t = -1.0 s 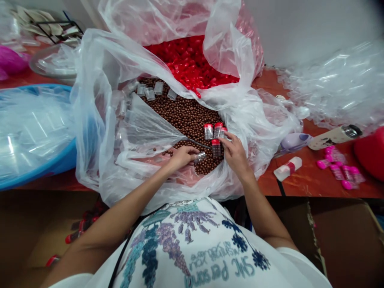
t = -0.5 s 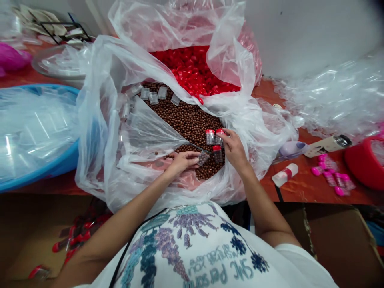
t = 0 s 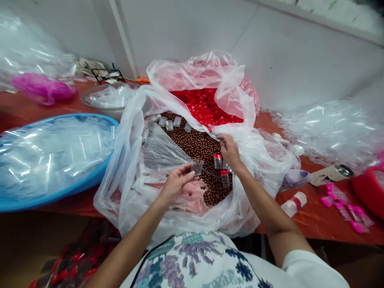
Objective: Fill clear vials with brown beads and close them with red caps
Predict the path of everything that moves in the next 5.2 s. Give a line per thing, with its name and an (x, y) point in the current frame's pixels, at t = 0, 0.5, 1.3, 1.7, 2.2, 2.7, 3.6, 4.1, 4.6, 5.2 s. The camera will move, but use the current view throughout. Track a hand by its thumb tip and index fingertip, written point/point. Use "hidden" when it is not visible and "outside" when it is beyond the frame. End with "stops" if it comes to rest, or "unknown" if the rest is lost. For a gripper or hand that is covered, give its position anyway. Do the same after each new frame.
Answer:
clear vial: (197, 168) (187, 160) (189, 168) (201, 179) (203, 185) (204, 191) (197, 194) (197, 197) (199, 199) (197, 201)
red flip cap: hidden hidden (214, 124) (207, 169) (208, 177) (207, 181) (204, 185) (203, 187) (206, 188) (213, 196)
left hand: (196, 173)/(196, 165) (187, 165)/(185, 157) (190, 176)/(189, 164) (200, 185)/(201, 174) (202, 192)/(204, 180) (205, 194)/(205, 183) (198, 181)/(204, 177) (199, 183)/(208, 180) (202, 185)/(208, 182) (200, 182)/(208, 182)
right hand: (222, 141)/(215, 138) (207, 127)/(205, 122) (213, 130)/(212, 120) (212, 172)/(207, 166) (212, 178)/(207, 174) (209, 188)/(205, 180) (207, 196)/(209, 181) (213, 189)/(210, 179) (209, 190)/(209, 179) (209, 199)/(203, 193)

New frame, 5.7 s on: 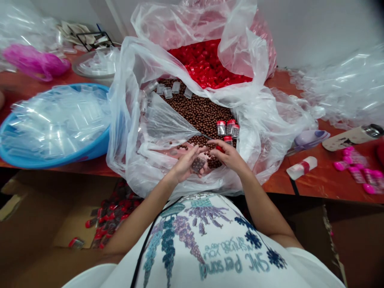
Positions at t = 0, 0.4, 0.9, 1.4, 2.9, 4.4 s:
red flip cap: (219, 150) (222, 152) (201, 149) (202, 157) (201, 152) (199, 154)
left hand: (199, 146)/(211, 149) (200, 149)/(209, 147) (195, 144)/(208, 147) (200, 146)/(208, 162) (196, 144)/(205, 144) (199, 147)/(204, 148)
right hand: (212, 151)/(209, 146) (225, 134)/(219, 134) (206, 147)/(204, 146) (204, 153)/(200, 154) (214, 141)/(209, 139) (195, 171)/(198, 149)

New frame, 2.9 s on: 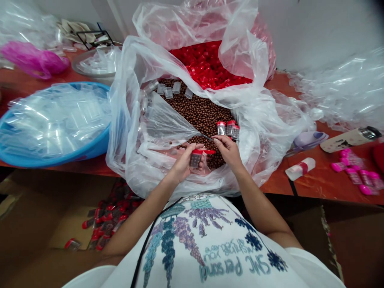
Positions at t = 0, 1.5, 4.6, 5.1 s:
left hand: (196, 144)/(205, 145) (199, 147)/(204, 148) (154, 97)/(152, 92) unknown
right hand: (214, 142)/(210, 140) (196, 171)/(198, 150) (183, 106)/(180, 96) (170, 92)/(172, 78)

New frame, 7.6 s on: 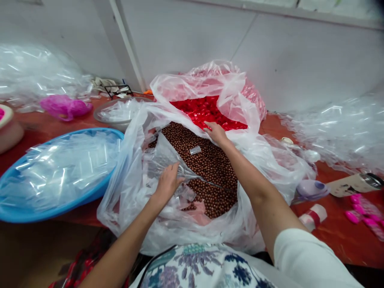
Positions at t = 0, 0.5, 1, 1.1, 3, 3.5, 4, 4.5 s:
clear vial: hidden hidden (208, 190) (210, 190) (204, 197) (207, 201) (208, 204) (210, 202)
red flip cap: (208, 126) (215, 138) (228, 188) (232, 187) (221, 188) (212, 193) (213, 195) (212, 191)
left hand: (183, 177)/(181, 165) (180, 185)/(178, 175) (211, 189)/(210, 180) (209, 190)/(208, 182) (206, 205)/(205, 193) (207, 208)/(208, 193) (207, 210)/(209, 196) (207, 201)/(210, 194)
right hand: (205, 132)/(203, 127) (215, 142)/(210, 134) (232, 194)/(232, 181) (235, 196)/(235, 181) (223, 194)/(219, 187) (217, 193)/(211, 190) (217, 194)/(211, 191) (206, 213)/(208, 189)

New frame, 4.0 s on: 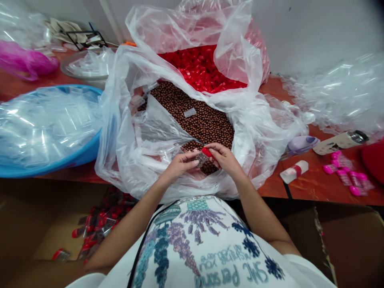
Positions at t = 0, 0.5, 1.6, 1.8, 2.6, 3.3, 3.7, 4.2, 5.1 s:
clear vial: (202, 158) (203, 157) (191, 159) (192, 160) (195, 169) (214, 146) (218, 142) (223, 138) (223, 138)
red flip cap: (206, 152) (205, 148) (197, 148) (197, 149) (196, 160) (217, 139) (218, 129) (224, 132) (224, 132)
clear vial: hidden hidden hidden hidden hidden (175, 151) (191, 156) (187, 153) (188, 151)
handful of red caps: hidden hidden hidden hidden hidden hidden hidden (196, 79) (205, 124)
left hand: (200, 163)/(202, 153) (200, 153)/(203, 150) (190, 142)/(200, 142) (190, 141)/(203, 144) (198, 152)/(206, 153) (178, 153)/(180, 149) (192, 157)/(191, 152) (190, 156)/(193, 150) (188, 152)/(191, 148)
right hand: (210, 149)/(204, 148) (199, 166)/(201, 145) (209, 151)/(210, 143) (201, 159)/(206, 138) (194, 177)/(195, 156) (212, 151)/(220, 135) (219, 127)/(215, 116) (192, 82)/(200, 69) (208, 125)/(205, 121)

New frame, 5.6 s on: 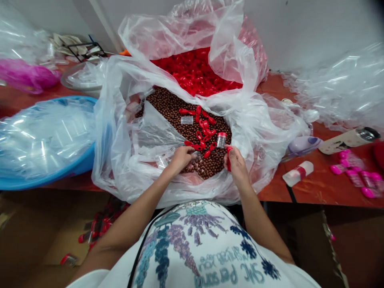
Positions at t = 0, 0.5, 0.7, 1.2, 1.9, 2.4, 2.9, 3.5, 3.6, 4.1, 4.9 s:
clear vial: (196, 156) (205, 154) (206, 154) (200, 159) (198, 164) (197, 165) (195, 168) (196, 168) (196, 168) (194, 170) (190, 175)
red flip cap: (229, 158) (226, 153) (227, 150) (214, 149) (202, 157) (199, 158) (199, 162) (199, 161) (199, 160) (196, 162) (191, 166)
left hand: (196, 157)/(198, 153) (207, 156)/(206, 151) (206, 157)/(206, 150) (199, 163)/(200, 155) (198, 167)/(200, 157) (196, 168)/(195, 158) (194, 170)/(194, 161) (199, 174)/(199, 164) (200, 174)/(199, 164) (194, 171)/(194, 164) (188, 161)/(194, 158)
right hand: (230, 149)/(225, 147) (224, 156)/(225, 146) (223, 159)/(223, 149) (216, 159)/(215, 146) (209, 162)/(203, 156) (196, 175)/(199, 154) (198, 172)/(197, 157) (208, 165)/(204, 159) (208, 165)/(204, 159) (192, 181)/(196, 160) (203, 176)/(203, 170)

